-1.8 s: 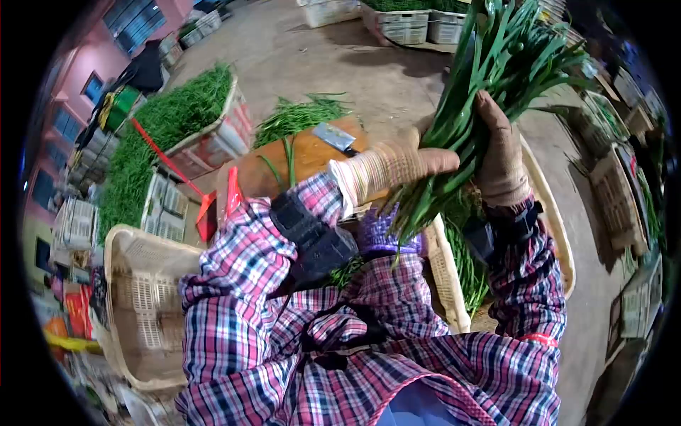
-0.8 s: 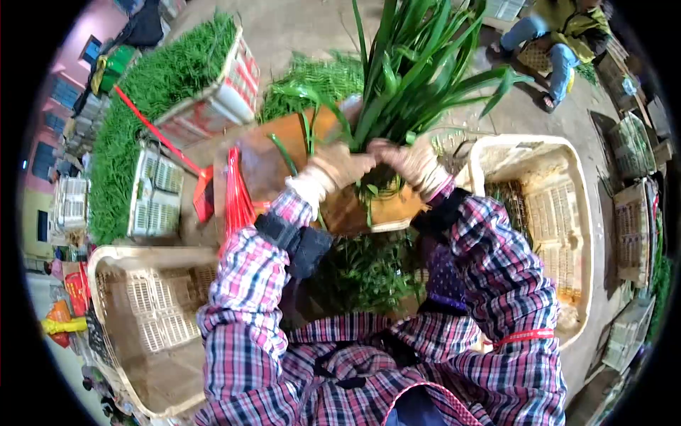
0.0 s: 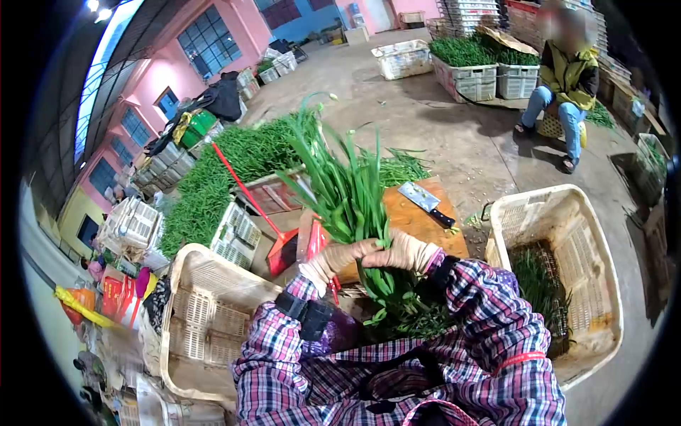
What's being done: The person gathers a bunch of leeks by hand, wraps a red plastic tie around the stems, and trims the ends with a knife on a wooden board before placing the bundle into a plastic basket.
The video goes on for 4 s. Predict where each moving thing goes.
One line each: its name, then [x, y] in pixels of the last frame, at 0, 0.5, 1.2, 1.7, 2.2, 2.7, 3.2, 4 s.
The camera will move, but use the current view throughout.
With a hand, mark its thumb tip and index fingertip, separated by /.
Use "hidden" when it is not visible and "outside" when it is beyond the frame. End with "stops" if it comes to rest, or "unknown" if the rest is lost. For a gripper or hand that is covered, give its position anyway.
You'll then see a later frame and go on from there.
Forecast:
bunch of green leeks: [364, 224] [357, 243] [301, 263] [294, 265] [293, 268] [266, 270] [271, 278] [281, 279]
left hand: [379, 239]/[377, 213] [379, 262]/[382, 242] [260, 233]/[268, 231] [256, 239]/[266, 241] [255, 241]/[264, 244] [214, 249]/[223, 251] [218, 252]/[224, 255] [231, 250]/[235, 255]
right hand: [365, 261]/[361, 245] [361, 290]/[350, 266] [427, 268]/[424, 264] [381, 290]/[390, 265] [372, 284]/[370, 285] [428, 320]/[417, 299] [365, 285]/[357, 280] [363, 298]/[355, 295]

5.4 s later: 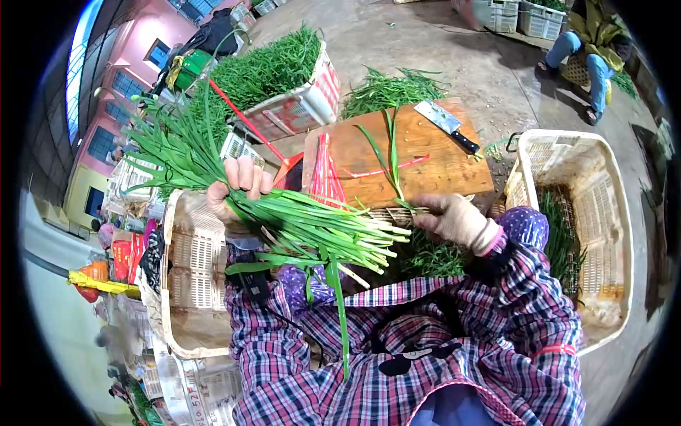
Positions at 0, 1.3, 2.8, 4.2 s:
bunch of green leeks: [279, 211] [279, 178] [275, 194] [273, 201]
left hand: [219, 182]/[232, 187] [226, 152]/[243, 148] [222, 185]/[236, 177] [231, 180]/[245, 170]
right hand: [416, 219]/[412, 203] [442, 234]/[443, 235] [385, 234]/[391, 210] [374, 214]/[377, 221]

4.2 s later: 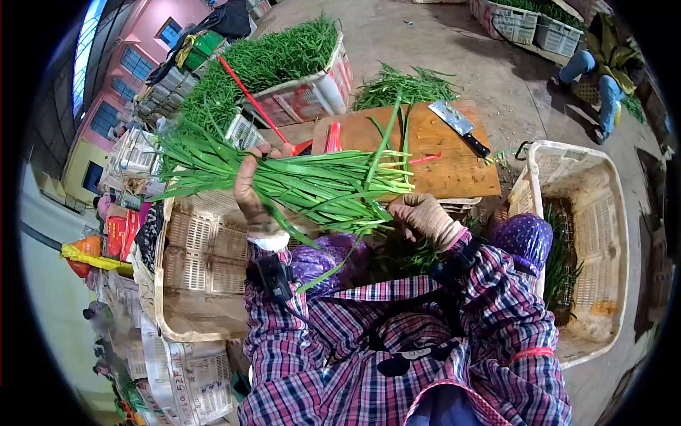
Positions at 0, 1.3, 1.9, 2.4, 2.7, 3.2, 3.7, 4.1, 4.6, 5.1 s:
bunch of green leeks: [289, 181] [297, 184] [292, 190] [274, 199] [289, 194] [287, 187] [277, 194] [285, 201] [264, 197] [272, 189]
left hand: [247, 154]/[263, 145] [246, 162]/[253, 158] [236, 168]/[244, 164] [223, 188]/[232, 183] [235, 188]/[244, 179] [224, 175]/[245, 168] [214, 173]/[225, 171] [221, 177]/[231, 180] [213, 176]/[227, 173] [224, 166]/[237, 160]
right hand: [389, 205]/[391, 212] [377, 223]/[376, 225] [402, 212]/[398, 214] [427, 237]/[415, 225] [387, 191]/[376, 208] [397, 222]/[392, 237] [416, 229]/[414, 227] [390, 195]/[387, 207] [444, 242]/[442, 235] [384, 208]/[382, 211]

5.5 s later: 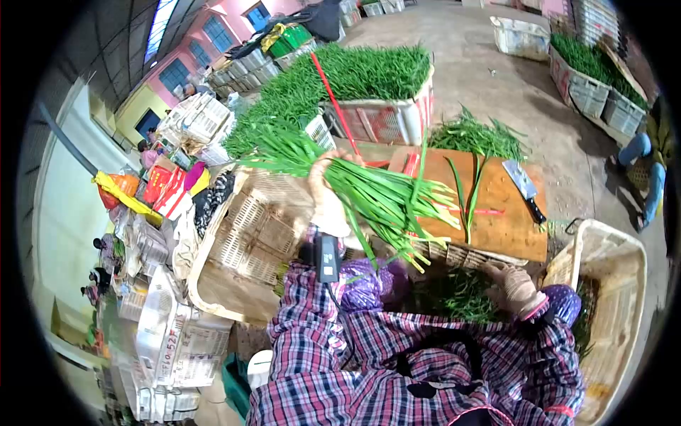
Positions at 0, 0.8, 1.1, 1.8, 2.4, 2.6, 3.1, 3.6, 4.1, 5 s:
bunch of green leeks: [356, 186] [486, 150] [535, 191] [526, 231] [137, 396] [161, 378] [234, 363] [237, 356] [236, 371] [271, 358]
left hand: [327, 153]/[337, 151] [519, 169]/[510, 161] [546, 218]/[539, 193] [559, 275]/[567, 223] [114, 392]/[120, 368] [146, 360]/[153, 363] [243, 358]/[238, 359] [248, 355]/[231, 350] [233, 367]/[227, 367] [267, 374]/[254, 367]
right hand: [490, 291]/[484, 261] [465, 237]/[506, 191] [503, 222]/[509, 207] [520, 240]/[491, 208] [192, 296]/[184, 256] [299, 239]/[289, 221] [320, 251]/[324, 239] [358, 248]/[364, 242] [395, 231]/[396, 229] [477, 216]/[465, 214]

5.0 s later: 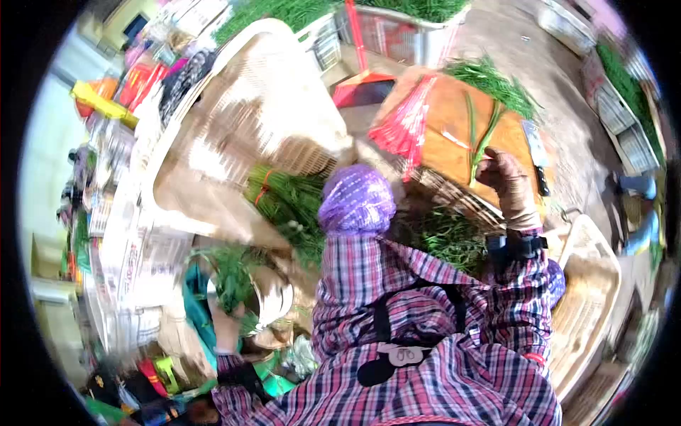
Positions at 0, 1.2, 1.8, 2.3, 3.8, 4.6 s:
bunch of green leeks: [234, 279] [386, 83] [403, 94] [380, 98] [376, 85] [454, 101]
left hand: [229, 299]/[216, 289] [324, 13]/[336, 18] [371, 32]/[386, 38] [334, 29]/[343, 40] [334, 5]/[320, 15] [440, 6]/[420, 21]
right hand: [505, 152]/[488, 147] [527, 209]/[520, 218] [474, 168]/[474, 168] [481, 244]/[482, 233] [496, 245]/[498, 239] [477, 180]/[469, 185]

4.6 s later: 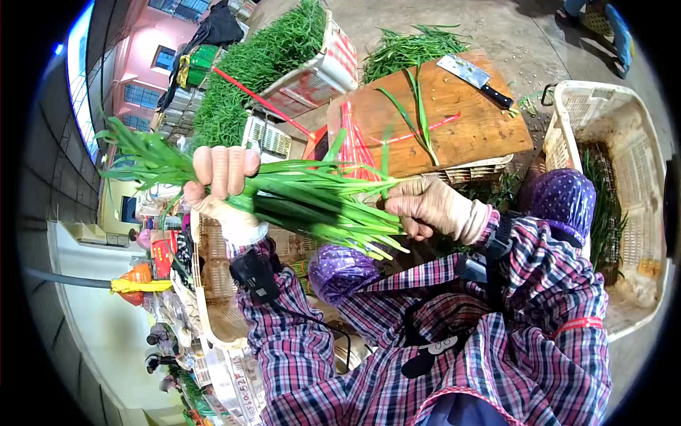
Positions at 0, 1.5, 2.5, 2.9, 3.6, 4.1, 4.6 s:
bunch of green leeks: [279, 197] [304, 151] [277, 159] [297, 169] [297, 152] [299, 161] [292, 171]
left hand: [187, 181]/[204, 182] [242, 143]/[248, 145] [223, 178]/[230, 171] [241, 181]/[249, 175] [235, 167]/[243, 158] [228, 172]/[238, 165] [219, 172]/[231, 168]
right hand: [389, 203]/[389, 209] [398, 209]/[394, 176] [403, 194]/[395, 173] [364, 163]/[362, 175] [459, 230]/[445, 192] [347, 217]/[352, 211] [433, 204]/[426, 183]

